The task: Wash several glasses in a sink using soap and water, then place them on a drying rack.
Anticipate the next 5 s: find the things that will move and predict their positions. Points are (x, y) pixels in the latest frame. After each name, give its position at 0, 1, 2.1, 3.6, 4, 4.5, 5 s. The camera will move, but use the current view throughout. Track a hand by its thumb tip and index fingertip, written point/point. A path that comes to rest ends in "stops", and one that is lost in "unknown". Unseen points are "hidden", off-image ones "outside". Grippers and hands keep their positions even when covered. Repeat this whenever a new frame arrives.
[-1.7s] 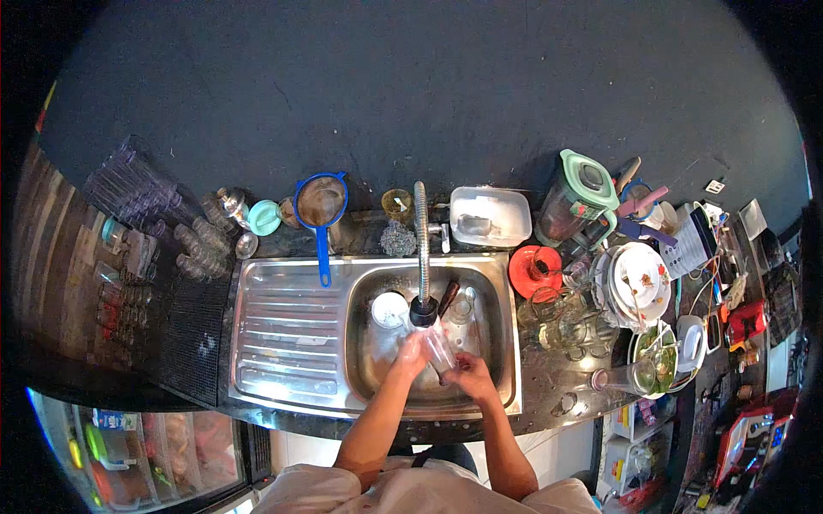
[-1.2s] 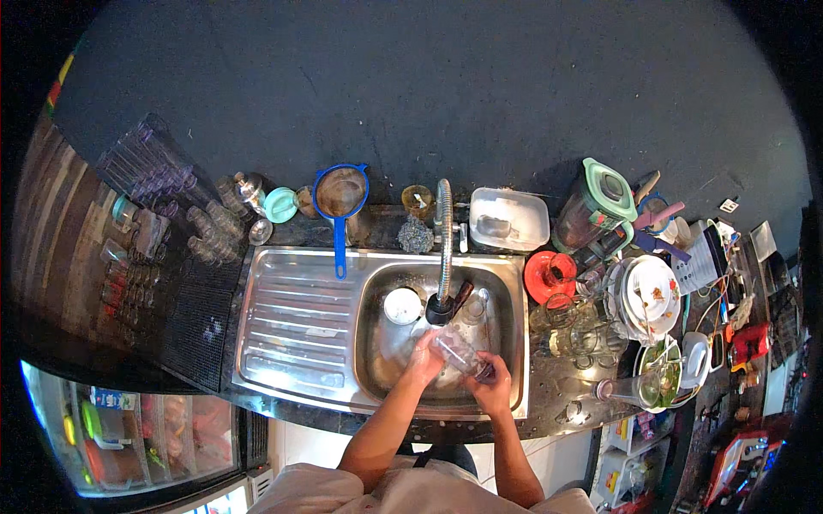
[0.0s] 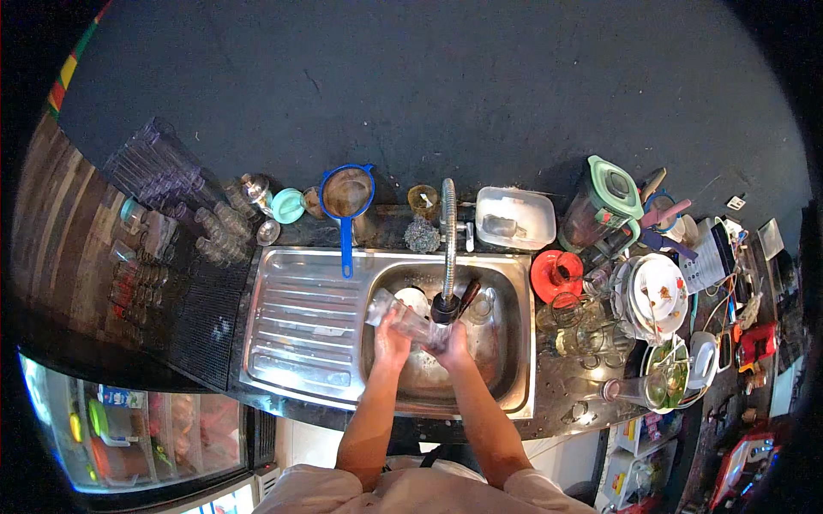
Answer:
tall purple-tinted glass: (406, 321) (449, 346) (437, 343) (448, 351) (441, 347) (406, 345) (434, 357)
left hand: (388, 313)/(395, 306) (449, 329)/(451, 328) (459, 345)/(436, 313) (444, 337)/(444, 323) (454, 350)/(438, 320) (389, 313)/(396, 310) (406, 317)/(428, 326)
right hand: (450, 313)/(434, 316) (459, 376)/(467, 352) (441, 369)/(445, 342) (451, 386)/(450, 357) (442, 377)/(440, 349) (415, 330)/(418, 326) (433, 335)/(431, 334)

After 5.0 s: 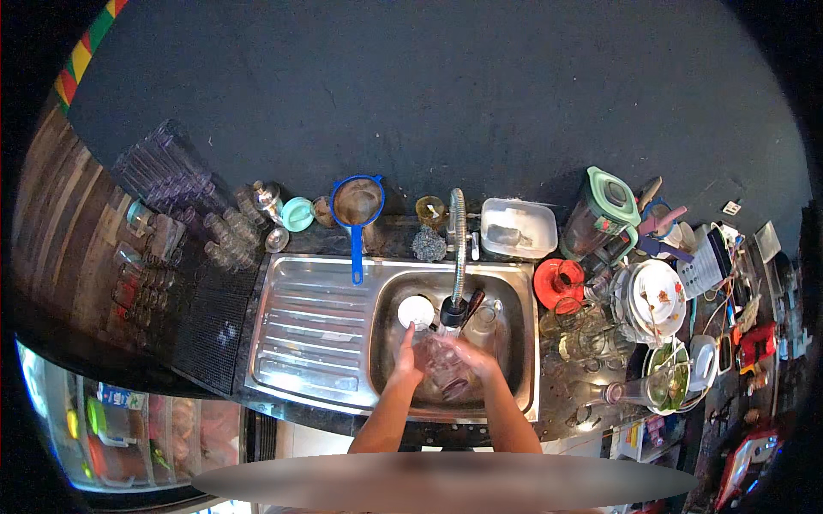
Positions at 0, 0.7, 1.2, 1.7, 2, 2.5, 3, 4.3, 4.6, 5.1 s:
tall purple-tinted glass: (440, 364) (446, 344) (449, 346) (457, 343) (448, 341) (443, 344) (451, 348) (410, 341) (436, 331) (477, 331)
left hand: (412, 324)/(433, 333) (437, 346)/(418, 316) (390, 338)/(392, 324) (391, 331)/(393, 319) (390, 331)/(393, 318) (392, 331)/(395, 319) (422, 341)/(423, 330) (403, 328)/(410, 328) (428, 307)/(442, 310) (456, 331)/(464, 328)
right hand: (439, 341)/(436, 341) (438, 364)/(444, 345) (444, 368)/(448, 350) (447, 369)/(447, 350) (443, 370)/(444, 352) (443, 372)/(446, 354) (448, 377)/(449, 361) (441, 305)/(436, 310) (474, 317)/(472, 314) (495, 339)/(462, 348)

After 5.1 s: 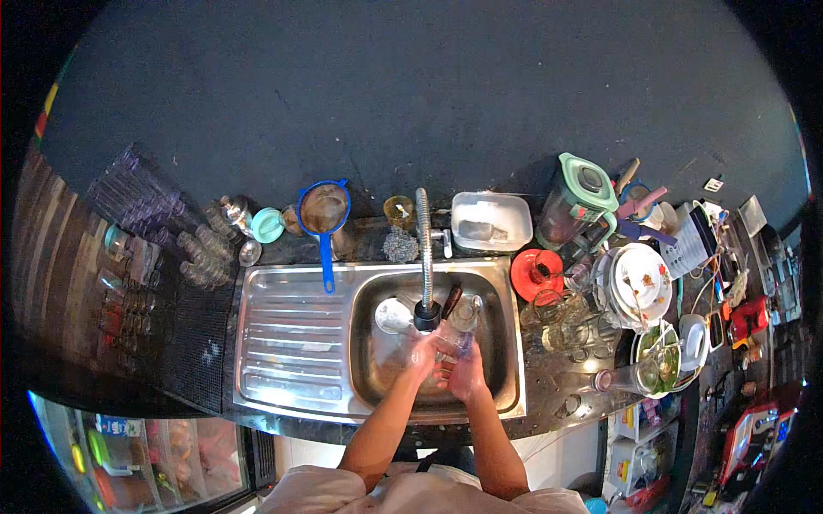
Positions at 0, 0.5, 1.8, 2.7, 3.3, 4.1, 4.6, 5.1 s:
tall purple-tinted glass: (457, 329) (453, 353) (399, 385) (372, 389) (184, 355) (185, 354) (133, 336) (105, 313)
left hand: (435, 331)/(443, 327) (427, 336)/(436, 328) (394, 351)/(408, 356) (357, 367)/(365, 348) (177, 361)/(185, 353) (199, 367)/(185, 364) (143, 337)/(132, 330) (114, 316)/(103, 305)
right hand: (475, 337)/(443, 347) (470, 369)/(477, 353) (437, 282)/(433, 288) (434, 334)/(436, 328) (447, 348)/(448, 347) (453, 363)/(458, 358) (448, 343)/(445, 338) (225, 333)/(222, 305)

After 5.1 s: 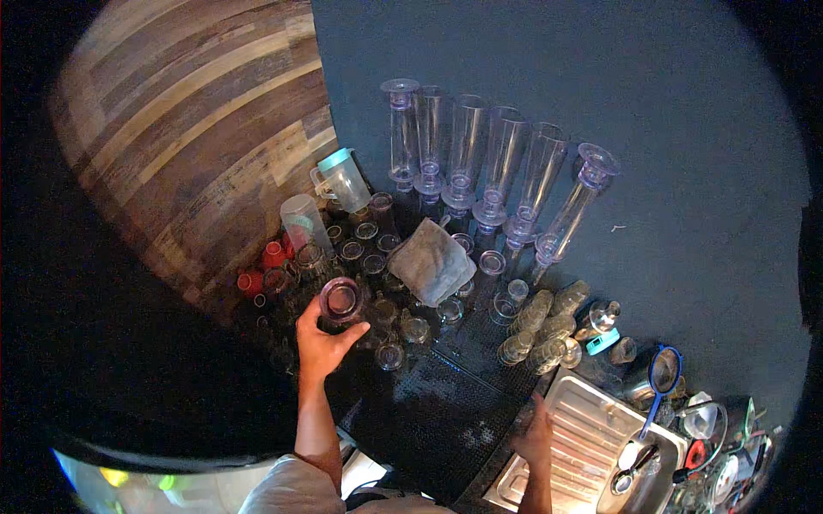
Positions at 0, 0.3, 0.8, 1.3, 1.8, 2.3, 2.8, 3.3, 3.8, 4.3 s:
tall purple-tinted glass: (343, 306) (344, 308) (340, 268) (378, 191) (397, 203) (409, 219) stops
folded grey cloth: (431, 262) (428, 261) (436, 281) (436, 282) (437, 290) stops
left hand: (367, 326)/(345, 290) (365, 333)/(347, 299) (364, 295)/(344, 261) (395, 206)/(379, 181) (407, 217)/(398, 193) (405, 227)/(402, 211) (382, 220)/(388, 199) (390, 216)/(387, 198) (376, 220)/(379, 194) (375, 214)/(378, 187)
right hand: (519, 426)/(537, 399) (430, 313)/(437, 291) (444, 322)/(442, 311) (429, 306)/(433, 288) (515, 403)/(519, 393) (545, 424)/(548, 420) (557, 429)/(559, 427) (560, 434)/(560, 435) (557, 429)/(557, 427) (557, 430)/(559, 427)

